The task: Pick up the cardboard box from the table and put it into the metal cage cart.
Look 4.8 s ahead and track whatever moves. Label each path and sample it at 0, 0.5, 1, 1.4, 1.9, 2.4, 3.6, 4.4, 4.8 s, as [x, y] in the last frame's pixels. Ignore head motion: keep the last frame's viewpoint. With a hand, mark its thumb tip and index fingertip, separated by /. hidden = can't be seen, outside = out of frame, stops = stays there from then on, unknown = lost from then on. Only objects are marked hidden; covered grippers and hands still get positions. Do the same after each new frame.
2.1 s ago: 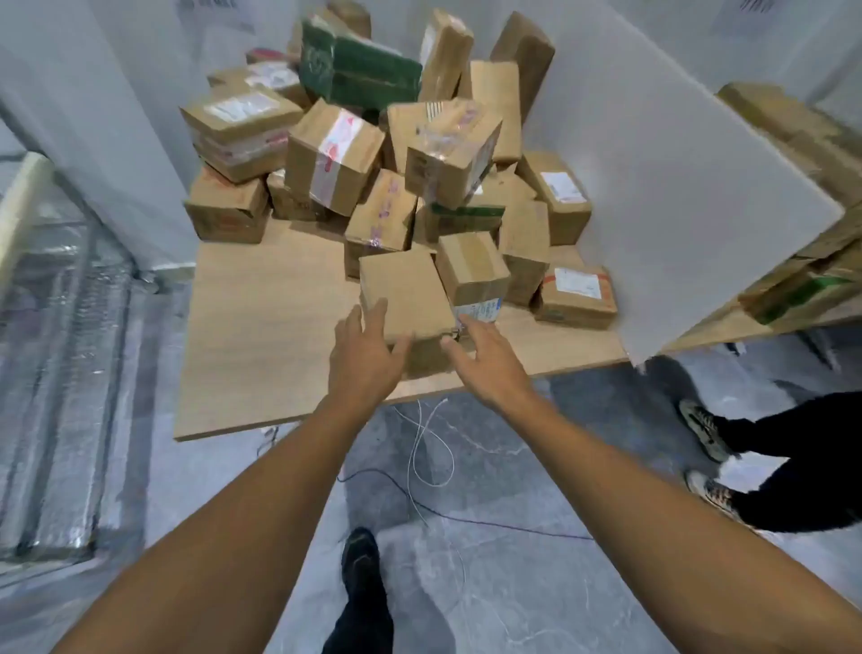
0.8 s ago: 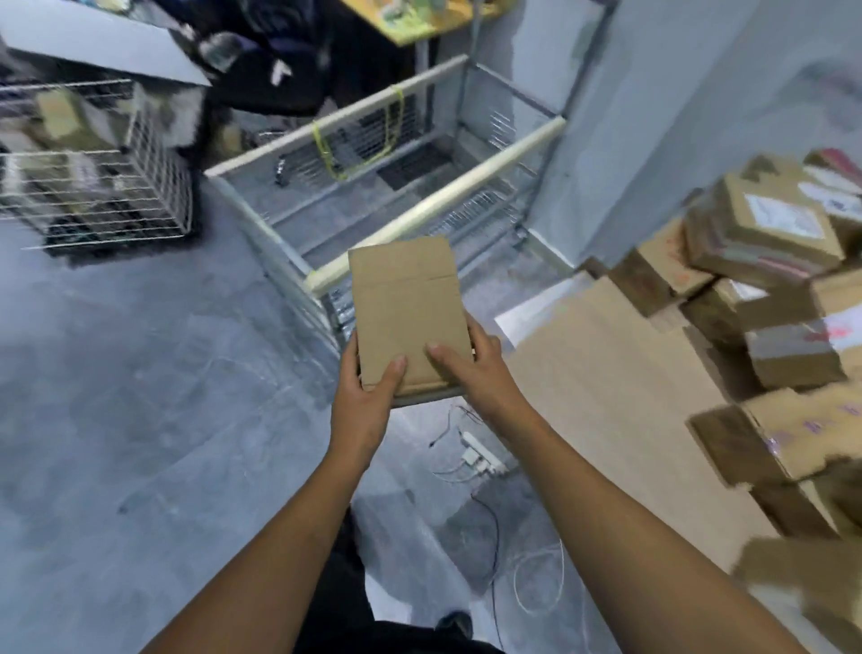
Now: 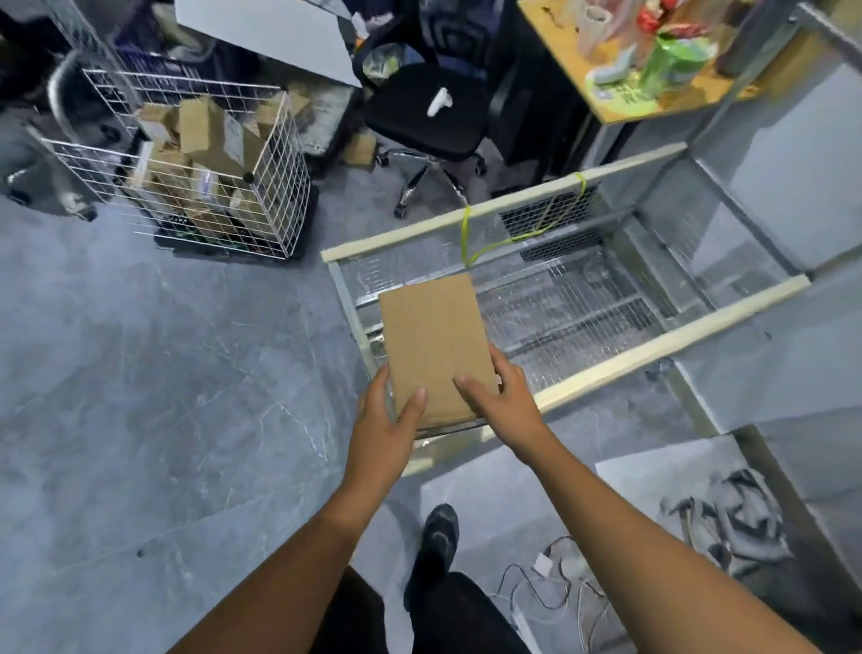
plain brown cardboard box: [436, 353] [452, 314] [420, 331] [405, 333] [387, 334] stops
left hand: [423, 386]/[394, 358] [428, 324]/[403, 313] [418, 340]/[404, 338] [403, 342]/[384, 341] [420, 354]/[393, 352] [485, 300]/[456, 285] outside outside outside
right hand: [456, 374]/[474, 339] [460, 320]/[468, 310] [437, 327]/[439, 320] [423, 337]/[420, 328] [403, 324]/[409, 314] [527, 293]/[541, 284] outside outside outside

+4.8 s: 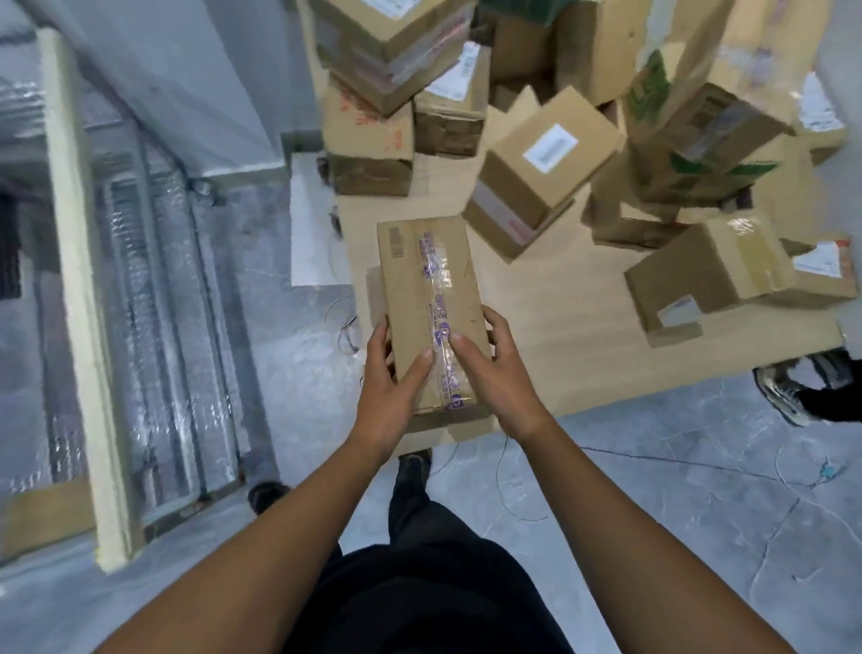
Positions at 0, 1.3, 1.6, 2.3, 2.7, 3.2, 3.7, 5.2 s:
cardboard box with purple-printed tape: [432, 313] outside outside [53, 460] stops
cardboard box with small barcode label and white-red tape: [541, 169] [541, 169] [541, 169] [541, 169] [541, 169] [541, 169] [541, 169] [146, 281]
left hand: [432, 347]/[393, 310] outside outside [70, 464]/[43, 495] outside outside [335, 224]/[323, 205] [57, 329]/[61, 298]
right hand: [452, 331]/[470, 302] outside outside [57, 454]/[45, 436] outside [33, 330]/[64, 277] [409, 214]/[452, 196] [71, 282]/[116, 220]

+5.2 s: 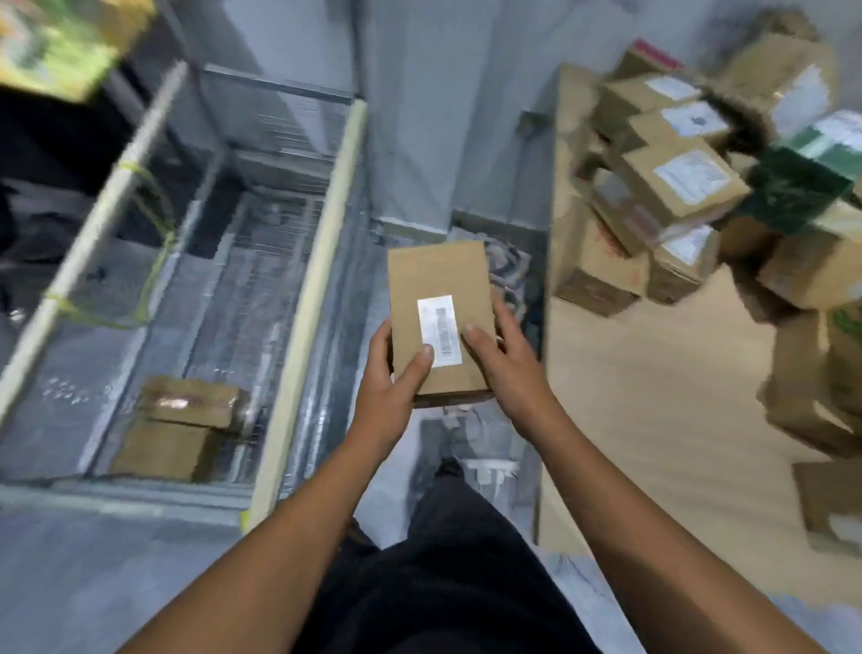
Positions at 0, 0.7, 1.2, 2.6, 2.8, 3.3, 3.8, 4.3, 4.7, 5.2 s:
cardboard box with small barcode label and white-red tape: [442, 321] [174, 304] [207, 336] [187, 363] stops
cardboard box with black handwriting on its shipping label: [673, 191] [673, 191] [673, 191] [673, 191] [673, 191] [673, 191] [677, 186] [554, 118] [265, 106] [175, 205]
left hand: [430, 346]/[407, 317] [139, 300]/[117, 301] [191, 331]/[192, 342] [219, 269]/[199, 271] [357, 238]/[337, 226] [627, 218]/[604, 201] [668, 174]/[633, 153] [534, 119]/[508, 114] [253, 128]/[229, 125] [175, 211]/[153, 230]
right hand: [466, 322]/[483, 283] [148, 286]/[153, 258] [201, 324]/[196, 312] [275, 236]/[292, 212] [435, 234]/[462, 213] [700, 262]/[723, 270] [705, 179]/[726, 180] [571, 120]/[610, 92] [271, 89]/[289, 67] [164, 185]/[178, 183]

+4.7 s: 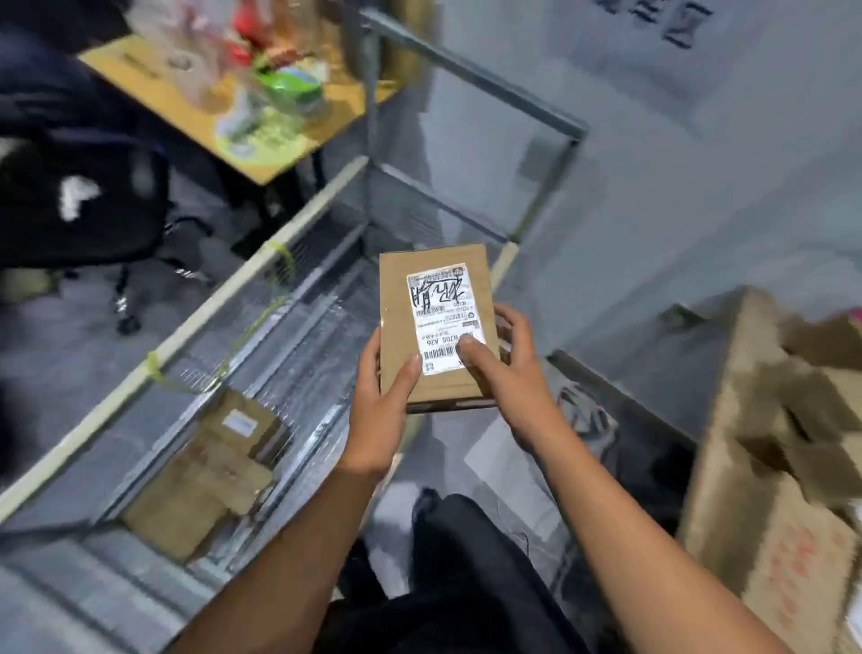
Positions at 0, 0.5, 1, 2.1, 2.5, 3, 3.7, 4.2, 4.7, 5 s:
cardboard box with black handwriting on its shipping label: [439, 325] [300, 332] [300, 368] [276, 384] stops
cardboard box with red Chinese print: [795, 566] [795, 566] [795, 566] [795, 566] [795, 566] [795, 566] [771, 598] [618, 425] [376, 320] [343, 318]
left hand: [419, 355]/[392, 326] [297, 346]/[268, 349] [273, 390]/[249, 400] [283, 382]/[247, 385] [407, 381]/[381, 360] [794, 560]/[772, 522] [762, 600]/[757, 562] [606, 433]/[585, 412] [361, 326]/[352, 327] [336, 331]/[323, 333]
right hand: [460, 338]/[484, 303] [299, 323]/[312, 302] [298, 364]/[305, 351] [314, 368]/[322, 347] [452, 343]/[476, 320] outside [797, 620]/[806, 616] [637, 443]/[665, 409] [386, 317]/[394, 286] [359, 318]/[356, 298]

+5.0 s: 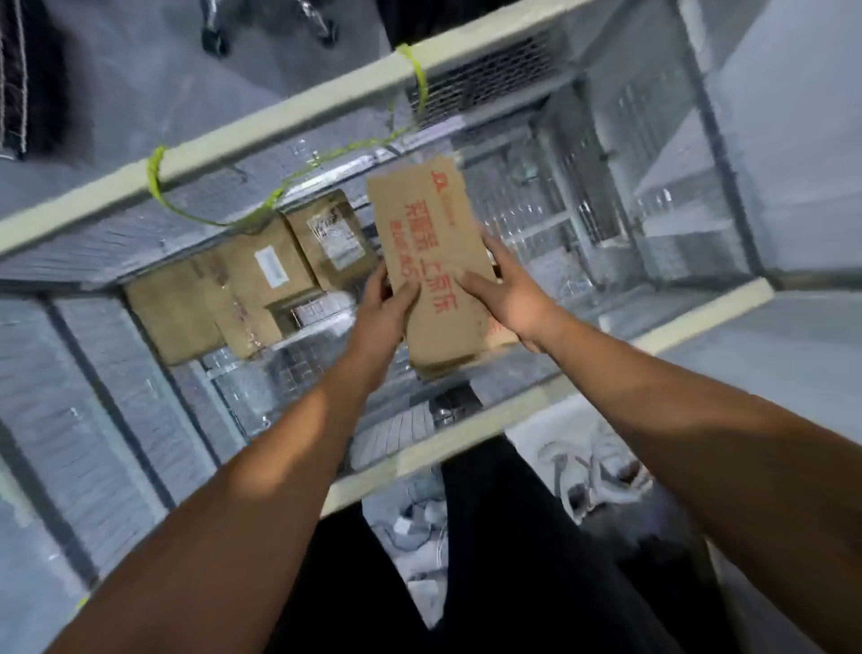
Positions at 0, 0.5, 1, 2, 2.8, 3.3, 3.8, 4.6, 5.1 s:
cardboard box with red Chinese print: [439, 263] [415, 230] [391, 230] stops
small worn cardboard box with white shipping label: outside outside outside outside outside outside outside [523, 262] [459, 210]
left hand: [417, 281]/[401, 263] [380, 242]/[349, 221] [395, 248]/[363, 220] outside outside outside outside [503, 280]/[476, 243] [438, 225]/[409, 209]
right hand: [460, 280]/[478, 236] [430, 241]/[431, 221] [402, 238]/[411, 207] outside outside outside outside [557, 262]/[586, 223] [476, 202]/[486, 191]

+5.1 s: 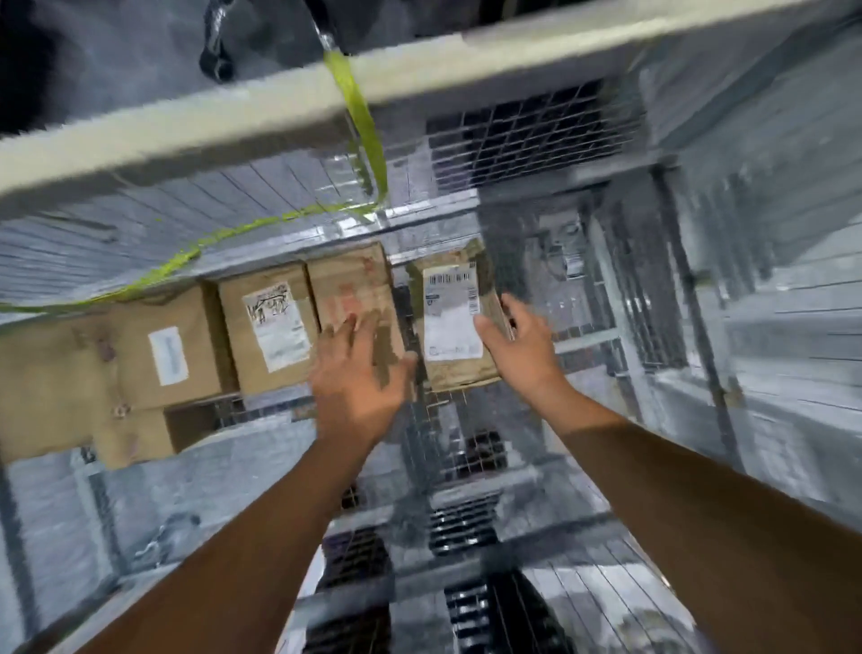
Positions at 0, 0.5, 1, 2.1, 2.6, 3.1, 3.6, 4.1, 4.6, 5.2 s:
small worn cardboard box with white shipping label: [454, 317] [417, 285] [433, 287] stops
long narrow cardboard box marked 7786: hidden hidden hidden hidden hidden hidden hidden hidden outside [510, 296]
left hand: [407, 348]/[370, 312] [418, 319]/[379, 281] [472, 404]/[424, 360] unknown
right hand: [477, 316]/[498, 296] [432, 290]/[456, 269] [551, 414]/[594, 358] unknown

